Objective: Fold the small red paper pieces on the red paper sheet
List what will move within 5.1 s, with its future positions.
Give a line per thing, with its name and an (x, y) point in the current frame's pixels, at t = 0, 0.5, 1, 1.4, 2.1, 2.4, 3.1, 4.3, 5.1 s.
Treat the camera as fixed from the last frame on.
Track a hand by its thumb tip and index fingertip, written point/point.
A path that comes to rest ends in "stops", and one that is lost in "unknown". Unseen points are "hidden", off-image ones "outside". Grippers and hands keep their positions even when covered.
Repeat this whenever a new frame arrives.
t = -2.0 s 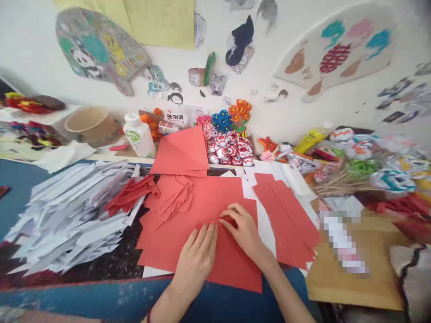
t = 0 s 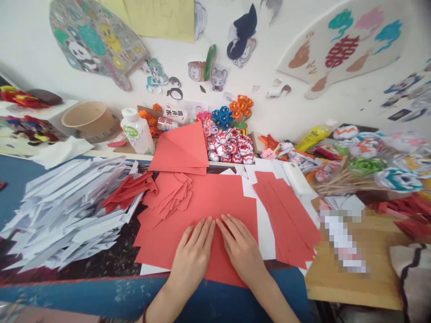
small red paper piece: (217, 229) (216, 230) (212, 232) (213, 231) (228, 223) (217, 210) (221, 198) (219, 216) (218, 220)
left hand: (206, 242)/(215, 224) (203, 245)/(212, 227) (194, 257)/(205, 233) (190, 255)/(203, 233) (206, 225)/(210, 228) (214, 202)/(214, 209) (217, 199)/(219, 194) (213, 199)/(215, 201) (216, 200)/(218, 201)
right hand: (230, 235)/(218, 220) (228, 234)/(218, 221) (227, 237)/(213, 224) (235, 239)/(225, 221) (246, 225)/(240, 209) (226, 196)/(218, 194) (224, 190)/(218, 192) (224, 197)/(223, 200) (226, 201)/(225, 205)

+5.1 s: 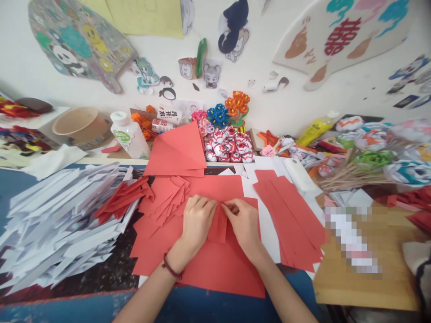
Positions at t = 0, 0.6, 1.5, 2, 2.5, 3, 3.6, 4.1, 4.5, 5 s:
small red paper piece: (218, 224) (220, 225) (220, 225) (220, 225) (220, 225) (219, 225) (220, 226) (220, 226) (222, 226) (226, 229)
left hand: (215, 203)/(217, 204) (217, 209)/(221, 206) (212, 214)/(220, 204) (212, 214)/(222, 202) (212, 214)/(222, 202) (212, 214)/(222, 203) (208, 218)/(218, 205) (209, 214)/(218, 200) (207, 223)/(223, 205) (215, 228)/(230, 211)
right hand: (226, 204)/(225, 208) (229, 208)/(221, 209) (234, 213)/(222, 202) (234, 215)/(221, 203) (238, 216)/(221, 203) stops

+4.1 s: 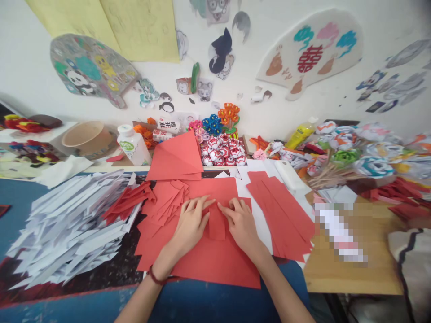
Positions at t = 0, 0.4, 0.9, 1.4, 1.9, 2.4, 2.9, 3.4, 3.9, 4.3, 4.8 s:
small red paper piece: (217, 223) (218, 223) (223, 225) (217, 222) (216, 226) (218, 213) (216, 215) (217, 225) stops
left hand: (206, 212)/(214, 199) (205, 220)/(219, 203) (212, 224)/(225, 208) (204, 214)/(208, 207) (217, 206)/(214, 210) (208, 206)/(199, 215) (213, 219)/(208, 220) (214, 209)/(213, 213) (210, 208)/(211, 211) (209, 213)/(215, 208) (208, 218)/(215, 208)
right hand: (232, 212)/(218, 204) (233, 214)/(218, 203) (232, 215)/(221, 204) (230, 214)/(218, 204) (221, 209)/(223, 213) (229, 224)/(230, 228) (220, 211)/(220, 210) (221, 210)/(223, 217) (223, 207)/(222, 212) (224, 211)/(217, 209) (226, 213)/(216, 206)

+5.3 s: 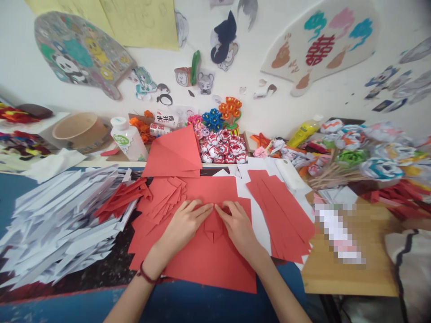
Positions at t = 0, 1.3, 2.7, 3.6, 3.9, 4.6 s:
left hand: (202, 217)/(214, 208) (200, 216)/(214, 209) (197, 219)/(213, 206) (203, 217)/(206, 210) (210, 210)/(208, 212) (212, 224)/(207, 226)
right hand: (226, 214)/(214, 206) (225, 217)/(215, 206) (220, 217)/(214, 204) (217, 216)/(216, 212) (222, 212)/(217, 207) (233, 211)/(232, 212)

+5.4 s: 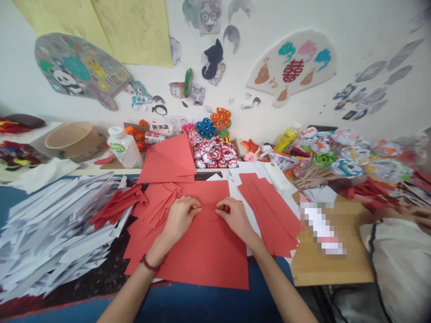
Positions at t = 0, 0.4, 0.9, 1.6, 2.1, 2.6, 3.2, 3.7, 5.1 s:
left hand: (200, 209)/(200, 208) (200, 207)/(203, 206) (199, 206)/(205, 204) (200, 206)/(206, 205) (197, 214)/(204, 210) (195, 216)/(203, 214) (197, 218)/(206, 208) (195, 216)/(203, 207) (197, 214)/(196, 217)
right hand: (218, 209)/(217, 209) (218, 208)/(214, 208) (216, 207)/(213, 207) (220, 207)/(214, 211) (220, 212)/(215, 211) (221, 213)/(216, 214) (234, 220)/(217, 209) (236, 220)/(217, 207) (216, 213)/(218, 217)

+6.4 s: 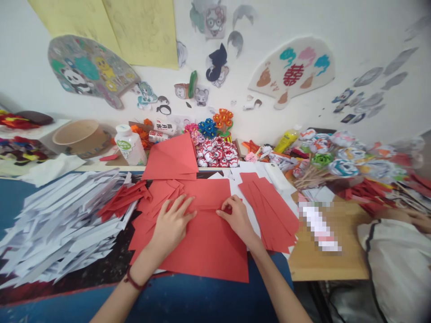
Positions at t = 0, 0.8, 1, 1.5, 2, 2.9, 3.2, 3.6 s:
small red paper piece: (207, 207) (211, 207) (210, 206) (211, 209) (210, 211) (204, 226) (195, 218) (160, 201)
left hand: (183, 219)/(197, 215) (206, 210)/(207, 211) (207, 210)/(206, 207) (201, 212)/(200, 215) (201, 215)/(201, 217) (196, 232)/(196, 233) (174, 224)/(182, 224) (154, 204)/(156, 198)
right hand: (219, 210)/(224, 211) (214, 210)/(216, 208) (217, 210)/(215, 208) (222, 211)/(219, 216) (218, 216)/(217, 214) (218, 222)/(212, 229) (215, 217)/(208, 221) (221, 210)/(216, 210)

